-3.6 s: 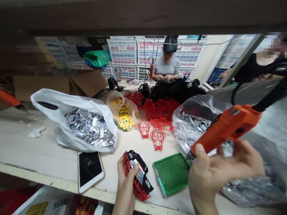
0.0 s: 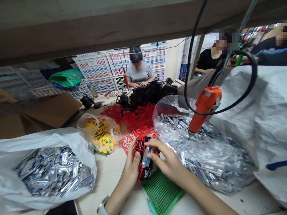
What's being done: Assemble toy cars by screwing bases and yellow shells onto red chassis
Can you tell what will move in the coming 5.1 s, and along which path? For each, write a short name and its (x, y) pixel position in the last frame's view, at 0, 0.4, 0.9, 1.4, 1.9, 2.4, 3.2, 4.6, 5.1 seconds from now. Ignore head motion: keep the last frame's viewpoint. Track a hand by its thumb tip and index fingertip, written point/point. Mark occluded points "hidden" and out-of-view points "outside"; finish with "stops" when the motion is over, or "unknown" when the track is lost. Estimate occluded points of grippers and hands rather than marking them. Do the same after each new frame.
red and black toy car: (143, 158) (141, 157) (140, 153) (133, 150) (130, 152) (132, 152) (134, 152) (144, 160) (140, 173)
silver side panel with blue stripe: (146, 156) (146, 156) (143, 152) (142, 150) (142, 152) (142, 149) (143, 149) (144, 156) (139, 170)
left hand: (136, 150)/(136, 139) (138, 151)/(133, 140) (143, 152)/(130, 138) (138, 151)/(126, 140) (138, 153)/(127, 146) (137, 154)/(127, 142) (136, 154)/(129, 145) (145, 156)/(135, 141) (139, 167)/(134, 149)
right hand: (148, 153)/(144, 146) (148, 159)/(143, 144) (148, 155)/(145, 146) (146, 154)/(145, 155) (145, 159)/(142, 153) (147, 156)/(143, 150) (147, 154)/(144, 150) (145, 155)/(147, 152) (214, 125)/(218, 124)

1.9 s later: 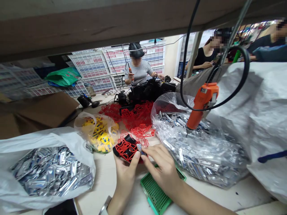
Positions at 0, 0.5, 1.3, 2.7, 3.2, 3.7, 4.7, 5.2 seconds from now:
red and black toy car: (128, 150) (131, 150) (132, 150) (142, 157) (138, 170) (133, 194) (137, 198) (137, 192)
orange electric screwdriver: (202, 106) (202, 106) (202, 106) (202, 106) (202, 106) (200, 115) (180, 153) (161, 157)
silver side panel with blue stripe: (140, 149) (140, 147) (142, 147) (143, 153) (138, 168) (132, 190) (137, 194) (135, 190)
left hand: (136, 151)/(126, 144) (135, 151)/(126, 141) (134, 152)/(127, 143) (143, 154)/(134, 139) (138, 164)/(132, 147) (128, 185)/(127, 163) (133, 187)/(130, 167) (133, 178)/(130, 159)
right hand: (144, 156)/(140, 150) (145, 153)/(141, 147) (145, 152)/(143, 148) (144, 152)/(145, 150) (211, 122)/(214, 120) (200, 132)/(189, 123) (153, 163)/(155, 155) (138, 184)/(140, 172)

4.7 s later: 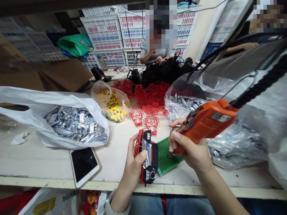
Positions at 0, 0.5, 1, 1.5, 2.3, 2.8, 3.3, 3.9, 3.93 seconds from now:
red and black toy car: (147, 156) (150, 151) (152, 149) (152, 145) (149, 141) (150, 142) (152, 142) (149, 135) (149, 135)
orange electric screwdriver: (204, 125) (181, 126) (185, 128) (184, 128) (183, 127) (182, 127) (186, 128) stops
silver side panel with blue stripe: (147, 154) (149, 149) (151, 147) (153, 143) (152, 141) (152, 142) (154, 144) (151, 135) (150, 135)
left hand: (146, 148)/(141, 135) (148, 139)/(144, 127) (142, 134)/(142, 125) (148, 131)/(144, 124) (146, 130)/(139, 123) (147, 129)/(138, 124) (151, 133)/(142, 117) (146, 127)/(133, 114) (146, 127)/(131, 113)
right hand: (171, 131)/(171, 126) (153, 144)/(156, 136) (157, 144)/(156, 138) (155, 143)/(155, 130) (155, 141)/(158, 135) (155, 140)/(158, 136) (158, 140)/(157, 133) (154, 143)/(151, 124) (153, 144)/(151, 125)

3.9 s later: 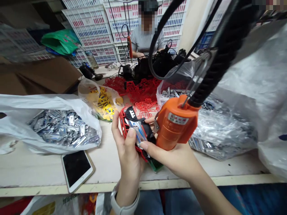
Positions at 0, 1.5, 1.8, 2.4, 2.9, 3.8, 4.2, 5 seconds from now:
red and black toy car: (137, 134) (134, 147) (133, 150) (133, 153) stops
orange electric screwdriver: (175, 124) (211, 123) (204, 128) (197, 131) (197, 133) (184, 125) (182, 123) (199, 123)
silver side panel with blue stripe: (138, 134) (132, 146) (132, 149) stops
left hand: (132, 126)/(118, 112) (134, 139)/(119, 124) (133, 142)/(119, 128) (132, 144)/(120, 135) stops
right hand: (140, 144)/(138, 123) (168, 129)/(175, 126) (161, 141)/(167, 137) (155, 146)/(161, 142) (153, 148)/(159, 144) (153, 126)/(166, 122) (149, 127)/(162, 123) (160, 130)/(170, 126)

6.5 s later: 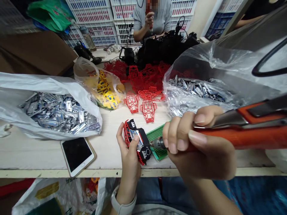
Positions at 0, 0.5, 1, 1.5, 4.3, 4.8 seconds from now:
red and black toy car: (137, 142) (136, 141) (136, 143) (125, 141) hidden hidden
orange electric screwdriver: (240, 128) (225, 124) (229, 125) (233, 96) (269, 58) (269, 58)
silver side panel with blue stripe: (137, 139) (136, 139) (136, 139) (130, 135) hidden hidden
left hand: (135, 132)/(123, 124) (136, 133)/(123, 124) (136, 132)/(123, 124) (132, 130)/(116, 117) unknown
right hand: (187, 133)/(208, 129) (173, 130)/(191, 128) (167, 134)/(184, 132) (185, 109)/(188, 98) unknown

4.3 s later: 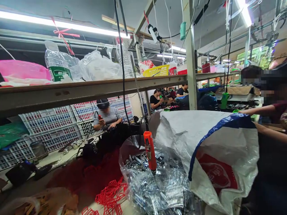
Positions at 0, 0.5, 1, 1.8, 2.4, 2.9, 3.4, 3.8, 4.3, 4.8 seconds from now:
yellow car shell with blue stripe: hidden hidden hidden outside outside (108, 204) outside (108, 208) (111, 204) outside

